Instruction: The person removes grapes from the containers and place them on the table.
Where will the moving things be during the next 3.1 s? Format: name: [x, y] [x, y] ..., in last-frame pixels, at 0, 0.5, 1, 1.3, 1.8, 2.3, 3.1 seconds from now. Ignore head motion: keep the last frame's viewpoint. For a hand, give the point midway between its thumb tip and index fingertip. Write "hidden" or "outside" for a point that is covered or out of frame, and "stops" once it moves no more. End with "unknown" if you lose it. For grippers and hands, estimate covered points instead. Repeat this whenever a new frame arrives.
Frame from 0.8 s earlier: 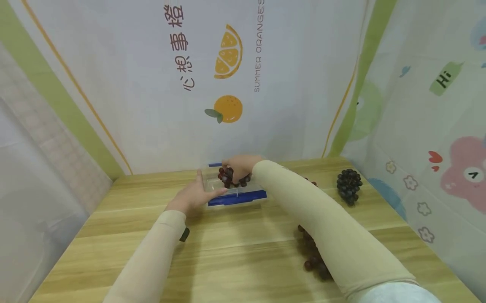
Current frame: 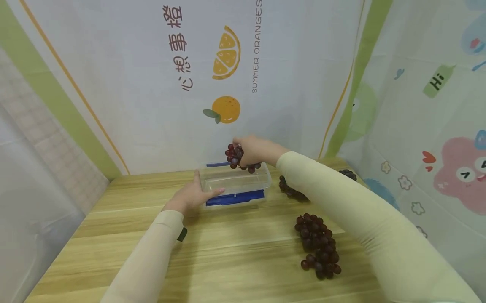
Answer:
bunch of red-purple grapes: [241, 157] [255, 151] [278, 157] [304, 164] [333, 186] [356, 209] hidden
right hand: [233, 157] [248, 150] [275, 158] [298, 163] [329, 182] [352, 205] unknown

